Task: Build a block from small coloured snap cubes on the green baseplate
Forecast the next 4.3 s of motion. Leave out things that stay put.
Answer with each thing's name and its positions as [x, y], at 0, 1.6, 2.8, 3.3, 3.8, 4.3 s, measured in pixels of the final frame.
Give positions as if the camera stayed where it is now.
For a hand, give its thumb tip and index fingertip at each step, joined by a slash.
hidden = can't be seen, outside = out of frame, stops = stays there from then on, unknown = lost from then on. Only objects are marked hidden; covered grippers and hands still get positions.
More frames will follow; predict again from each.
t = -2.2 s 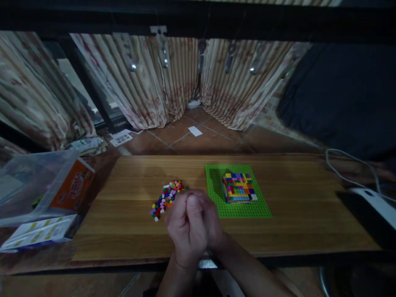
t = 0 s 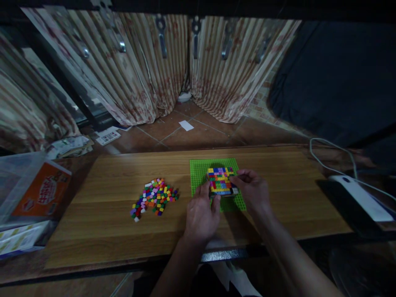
orange snap cube: hidden [151, 218] hidden [241, 173] [232, 177] [231, 176]
left hand: [217, 195]/[211, 182] [192, 221]/[210, 214] [163, 213]/[173, 206] [203, 188]/[197, 178] [215, 189]/[205, 178] [217, 191]/[211, 180]
right hand: [229, 175]/[238, 174] [155, 217]/[151, 217] [168, 205]/[162, 201] [242, 173]/[241, 173] [233, 178]/[233, 177] [232, 177]/[233, 173]

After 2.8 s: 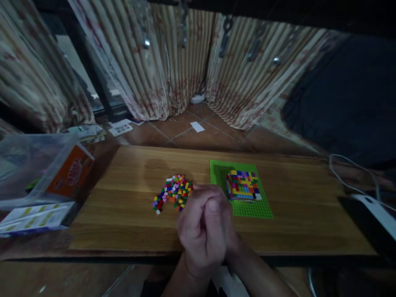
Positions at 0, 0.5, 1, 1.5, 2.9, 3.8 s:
orange snap cube: hidden [270, 178] [258, 182] [256, 180] hidden hidden
left hand: [211, 206]/[222, 200] [231, 188]/[222, 178] [242, 191]/[229, 179] [243, 193]/[235, 181] [245, 202]/[229, 182] unknown
right hand: [198, 200]/[191, 195] [273, 178]/[270, 178] [260, 182]/[258, 182] [259, 181]/[258, 178] [253, 173]/[245, 171] [271, 183]/[263, 187]

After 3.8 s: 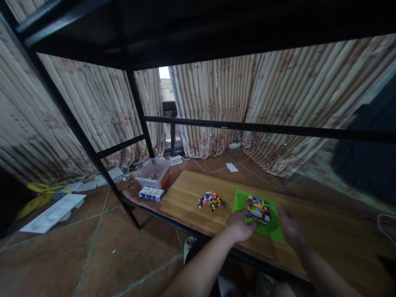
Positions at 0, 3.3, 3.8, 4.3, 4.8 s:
blue snap cube: hidden hidden [288, 235] [271, 211] [268, 211]

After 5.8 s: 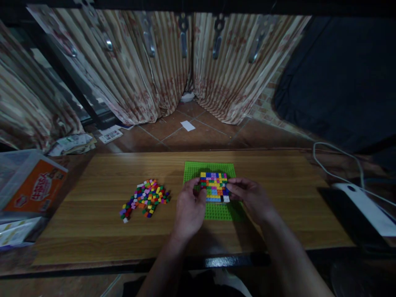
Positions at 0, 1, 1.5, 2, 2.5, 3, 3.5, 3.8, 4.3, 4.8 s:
purple snap cube: hidden hidden hidden hidden hidden hidden hidden hidden [176, 205] [184, 200]
left hand: [203, 189]/[202, 180] [202, 190]/[202, 183] [186, 186]/[190, 180] [119, 222]/[120, 214] [131, 215]/[131, 212] [132, 212]/[137, 209] [133, 210]/[137, 210] [129, 204]/[130, 205] [177, 198]/[179, 200] [184, 205]/[188, 201]
right hand: [227, 185]/[229, 183] [231, 179]/[224, 186] [232, 181]/[229, 184] [220, 205]/[217, 200] [167, 235]/[158, 236] [169, 227]/[163, 231] [169, 227]/[162, 231] [171, 225]/[164, 230] [191, 208]/[183, 207] [227, 188]/[225, 185]

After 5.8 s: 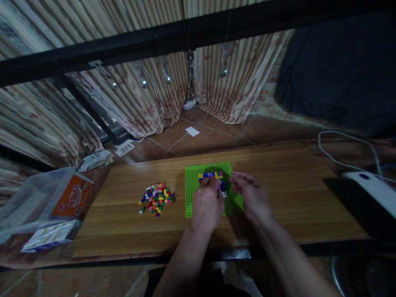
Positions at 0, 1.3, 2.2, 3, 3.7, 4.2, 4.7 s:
left hand: [218, 189]/[223, 186] [219, 188]/[216, 171] [222, 190]/[218, 173] [159, 198]/[166, 188] [163, 202]/[170, 196] [165, 198]/[169, 198] [189, 191]/[187, 190]
right hand: [232, 174]/[233, 175] [222, 181]/[223, 180] [224, 182]/[225, 182] [230, 176]/[231, 175] [228, 176]/[229, 176] [224, 176]/[227, 176] [194, 195]/[192, 185]

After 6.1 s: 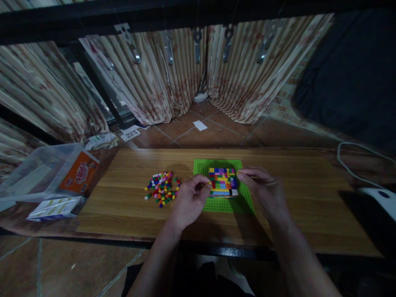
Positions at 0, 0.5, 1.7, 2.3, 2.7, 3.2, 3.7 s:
yellow snap cube: [238, 174] [228, 182] [230, 179] [223, 184] [235, 178] [230, 185] [231, 182]
left hand: [212, 185]/[212, 190] [226, 190]/[228, 190] [229, 189]/[230, 192] [228, 185]/[229, 188] [222, 181]/[226, 185] [230, 194]/[236, 188] [233, 195]/[237, 187]
right hand: [239, 175]/[240, 174] [230, 181]/[229, 180] [229, 178]/[231, 177] [228, 185]/[220, 182] [238, 179]/[233, 179] [232, 184]/[228, 185] [232, 180]/[232, 179]

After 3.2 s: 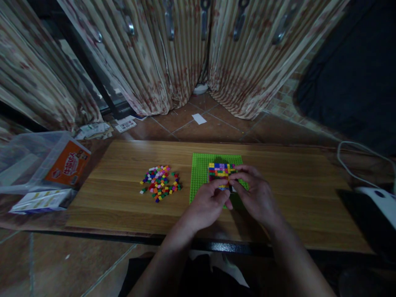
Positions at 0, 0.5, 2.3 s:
left hand: [231, 191]/[236, 184] [234, 191]/[238, 184] [167, 185]/[174, 185]
right hand: [232, 180]/[228, 181] [233, 176]/[232, 175] [222, 183]/[222, 184]

